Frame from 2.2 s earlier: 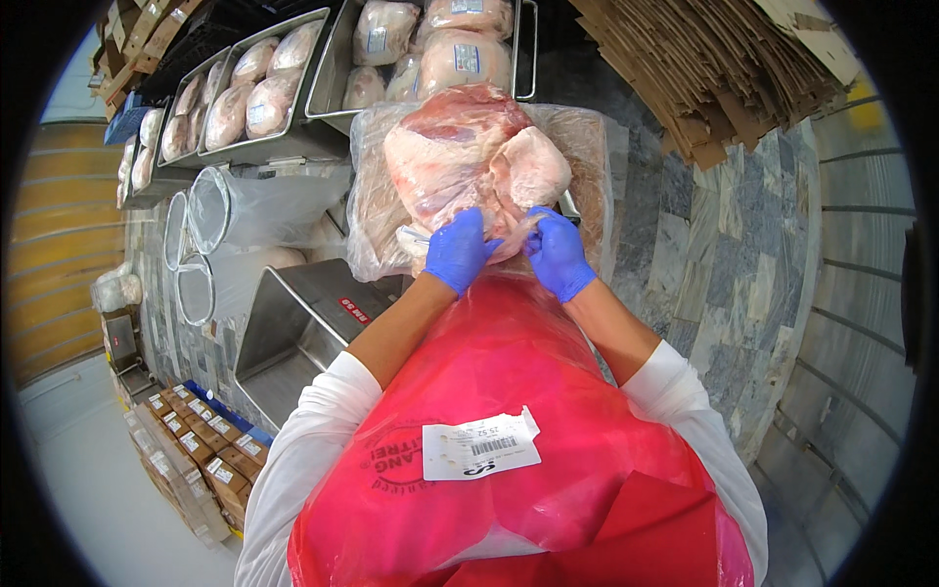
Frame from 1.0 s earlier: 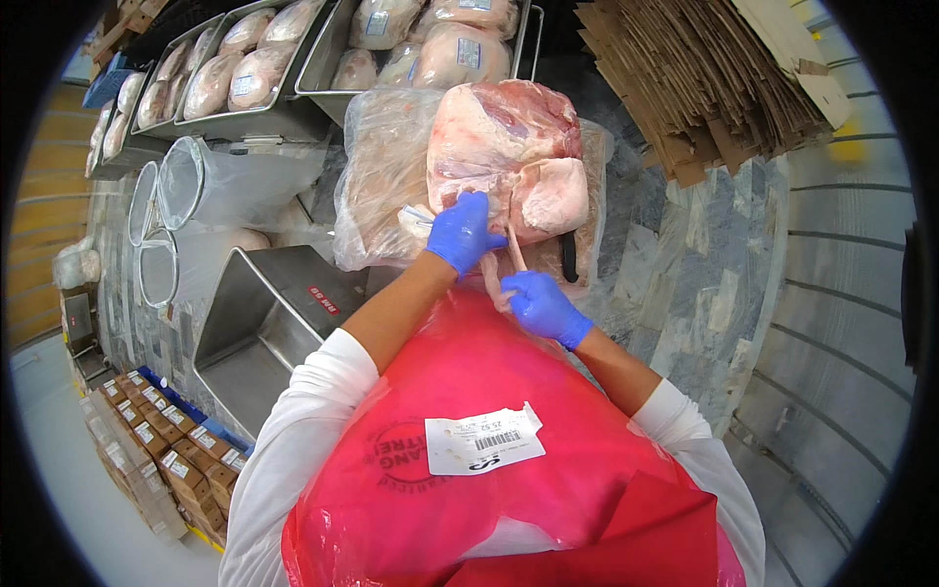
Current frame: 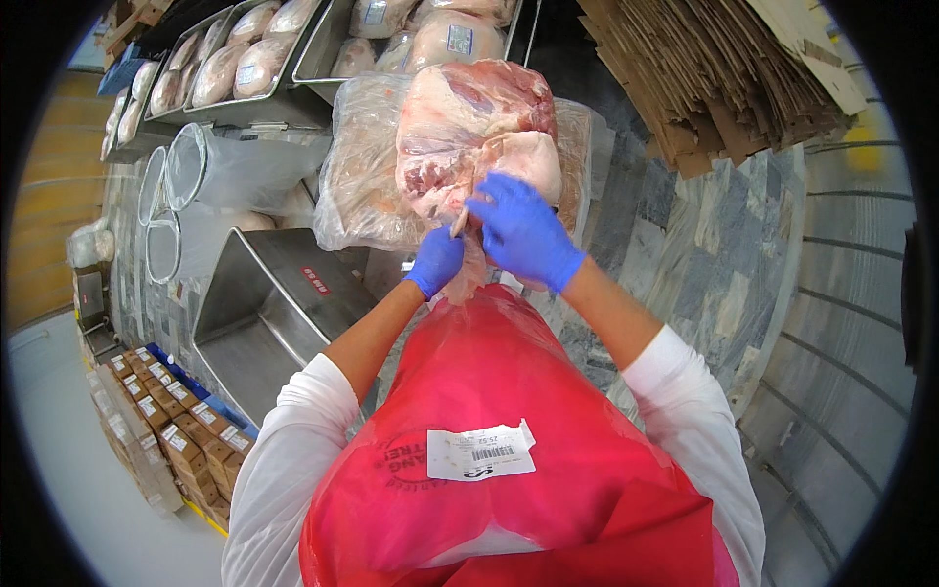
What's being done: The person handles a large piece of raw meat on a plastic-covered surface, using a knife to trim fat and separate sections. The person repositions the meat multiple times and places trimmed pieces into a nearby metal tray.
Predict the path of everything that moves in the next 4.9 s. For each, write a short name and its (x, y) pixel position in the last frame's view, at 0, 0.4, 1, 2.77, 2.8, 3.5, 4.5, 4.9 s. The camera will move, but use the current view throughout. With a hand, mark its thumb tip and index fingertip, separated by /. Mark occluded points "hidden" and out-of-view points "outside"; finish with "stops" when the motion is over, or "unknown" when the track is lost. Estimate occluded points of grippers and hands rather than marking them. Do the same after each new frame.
black-handled knife: (531, 210) (531, 210) (531, 210) (536, 206) (538, 206) (624, 229) (576, 284) (600, 276)
strip of trimmed fat: (465, 261) (440, 240) (443, 221) (386, 205) (386, 205) (395, 217) (397, 217) (399, 233)
left hand: (454, 239)/(462, 235) (449, 231)/(442, 231) (461, 220)/(468, 197) (385, 193)/(396, 200) (385, 189)/(393, 196) (399, 188)/(397, 196) (414, 194)/(411, 177) (363, 151)/(345, 165)
right hand: (487, 231)/(471, 208) (491, 183)/(479, 164) (492, 189)/(485, 175) (565, 239)/(582, 228) (563, 243)/(580, 233) (653, 287)/(659, 278) (627, 333)/(639, 306) (637, 323)/(650, 298)

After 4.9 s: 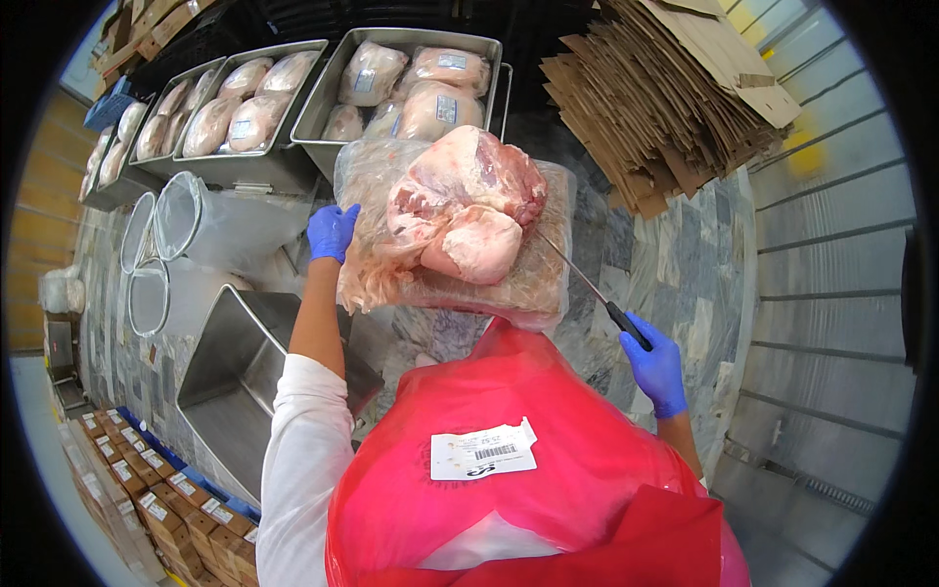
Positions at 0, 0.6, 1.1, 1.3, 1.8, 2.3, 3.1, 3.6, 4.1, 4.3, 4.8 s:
black-handled knife: (596, 292) (591, 259) (575, 199) (554, 172) (577, 288) (564, 301) (537, 254) (531, 289) (573, 251) (569, 236) (533, 288)
left hand: (362, 212)/(344, 225) (424, 267)/(412, 247) (405, 225)/(375, 212) (441, 218)/(394, 183) (452, 155)/(431, 122) (456, 154)/(429, 127) (456, 170)/(420, 133) (440, 162)/(397, 136) (439, 165)/(395, 141) (441, 167)/(397, 141) (438, 178)/(386, 148)
right hand: (624, 338)/(630, 317) (615, 298)/(619, 282) (593, 230)/(597, 214) (571, 206)/(575, 187) (600, 326)/(605, 305) (586, 346)/(592, 327) (567, 305)/(572, 283) (532, 348)/(546, 319) (607, 291)/(604, 278) (608, 267)/(602, 258) (534, 346)/(549, 318)

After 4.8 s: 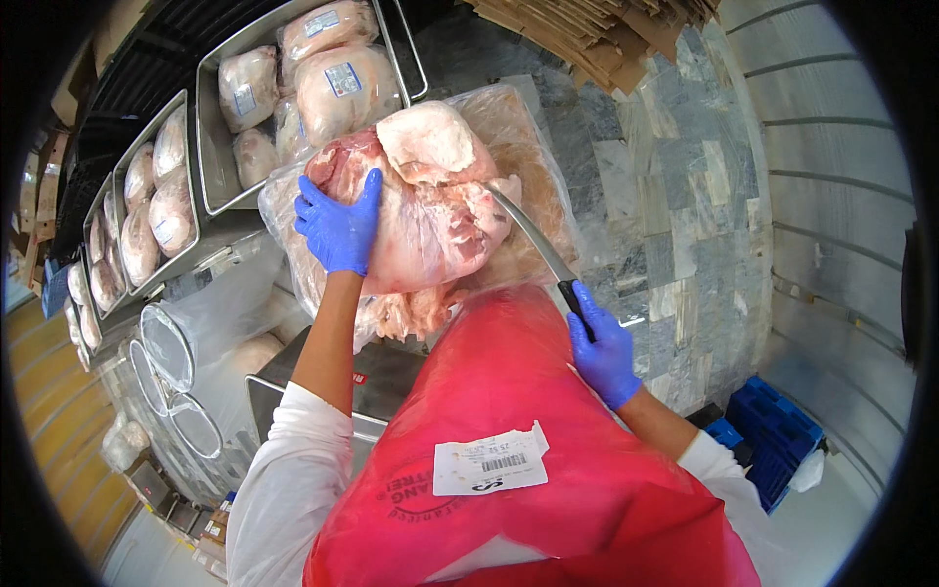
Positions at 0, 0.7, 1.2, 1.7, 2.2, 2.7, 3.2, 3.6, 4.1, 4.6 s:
black-handled knife: (546, 252) (584, 254) (534, 242) (530, 249) (560, 210) (537, 222) (565, 186) (545, 215) (604, 214) (549, 142)
left hand: (375, 178)/(299, 180) (370, 171)/(297, 176) (375, 184)/(295, 199) (366, 179)/(289, 195) (374, 178)/(297, 191) (377, 182)/(299, 195) (371, 184)/(295, 190) (369, 186)/(294, 198) (372, 188)/(310, 180) (413, 183)/(353, 152)
right hand: (572, 319)/(578, 284) (609, 282)/(604, 250) (549, 292)/(559, 259) (537, 289)/(546, 257) (614, 229)/(604, 197) (576, 265)/(577, 231) (621, 205)/(604, 177) (577, 262)/(577, 227) (594, 250)/(602, 224) (474, 184)/(475, 157)

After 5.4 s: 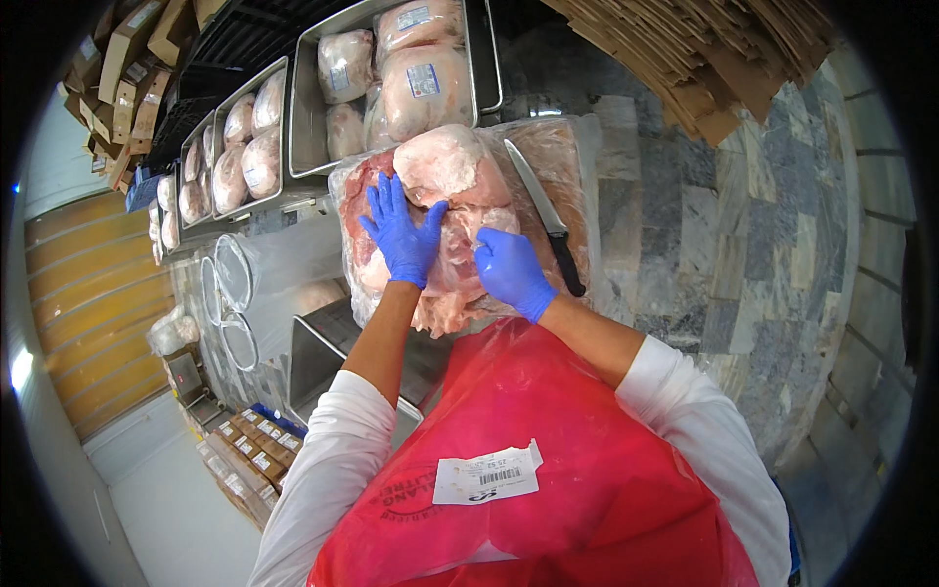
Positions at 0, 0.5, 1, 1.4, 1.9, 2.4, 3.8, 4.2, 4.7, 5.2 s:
large piece of raw meat: (431, 211) (430, 211) (433, 212) (441, 208) (437, 205) (442, 207) (439, 214) (434, 213) (438, 197) (463, 183)
black-handled knife: (546, 214) (546, 214) (546, 214) (546, 214) (546, 214) (546, 214) (580, 232) (584, 247) (574, 281) (562, 337)
right hand: (483, 244)/(485, 247) (516, 196)/(509, 206) (525, 190)/(524, 199) (533, 206)/(534, 213) (470, 243)/(472, 247) (488, 234)/(494, 231) (598, 269)/(607, 258) (633, 288)/(638, 265) (630, 314)/(632, 289) (620, 369)/(623, 339)

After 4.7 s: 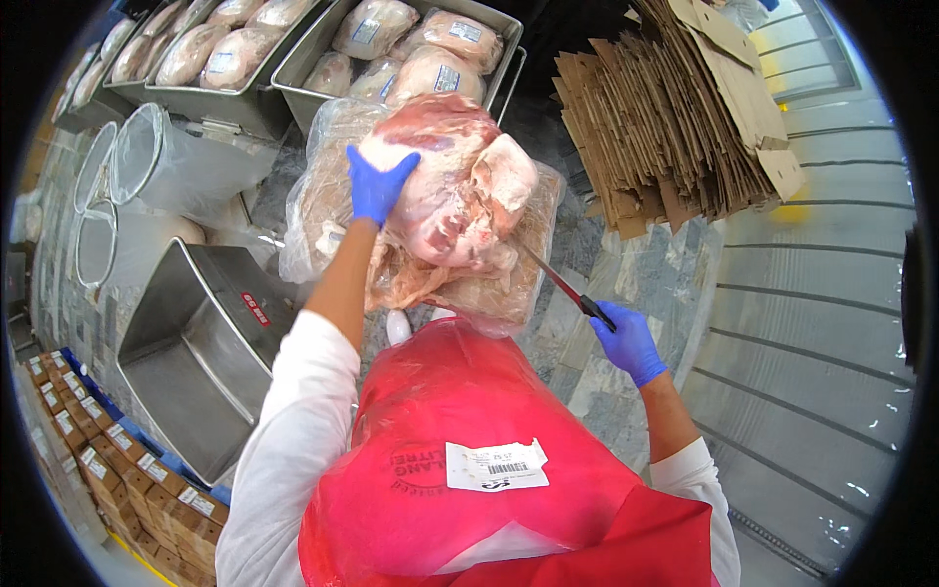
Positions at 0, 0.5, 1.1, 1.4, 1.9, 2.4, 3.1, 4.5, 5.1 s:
large piece of raw meat: (445, 179) (468, 180) (453, 177) (459, 177) (453, 180) (451, 180) (451, 181) (447, 187) (447, 194)
black-handled knife: (563, 286) (549, 323) (532, 328) (511, 312) (528, 278) (527, 247) (545, 238) (573, 227) (606, 173)
left hand: (416, 159)/(351, 147) (440, 150)/(379, 144) (468, 112)/(444, 89) (473, 111)/(446, 97) (479, 114)/(456, 91) (468, 112)/(443, 84) (459, 244)/(431, 236) (427, 272)/(432, 277) (357, 286)/(366, 280)
right hand: (593, 322)/(595, 305) (577, 363)/(582, 341) (547, 375)/(554, 350) (518, 367)/(527, 343) (562, 297)/(556, 274) (559, 250)/(550, 231) (580, 233)/(582, 229) (639, 259)/(633, 249) (665, 240)/(662, 212)

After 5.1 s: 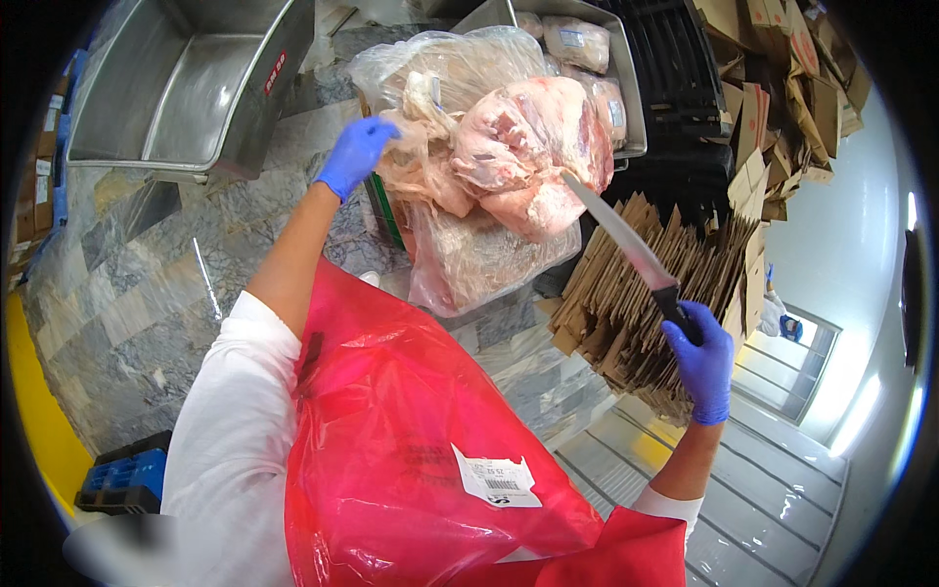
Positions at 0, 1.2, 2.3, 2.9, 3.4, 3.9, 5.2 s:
black-handled knife: (641, 260) (567, 218) (545, 233) (596, 191) (583, 155) (566, 160) hidden
left hand: (392, 127)/(398, 136) (443, 179)/(441, 175) (502, 169)/(497, 198) (509, 170)/(508, 184) (497, 157)/(493, 171) (486, 165)/(477, 174) (497, 159)/(497, 184)
right hand: (664, 327)/(676, 306) (596, 248)/(609, 240) (549, 278)/(568, 269) (639, 228)/(649, 214) (626, 191)/(636, 173) (602, 189)/(609, 173) (453, 67)/(455, 73)

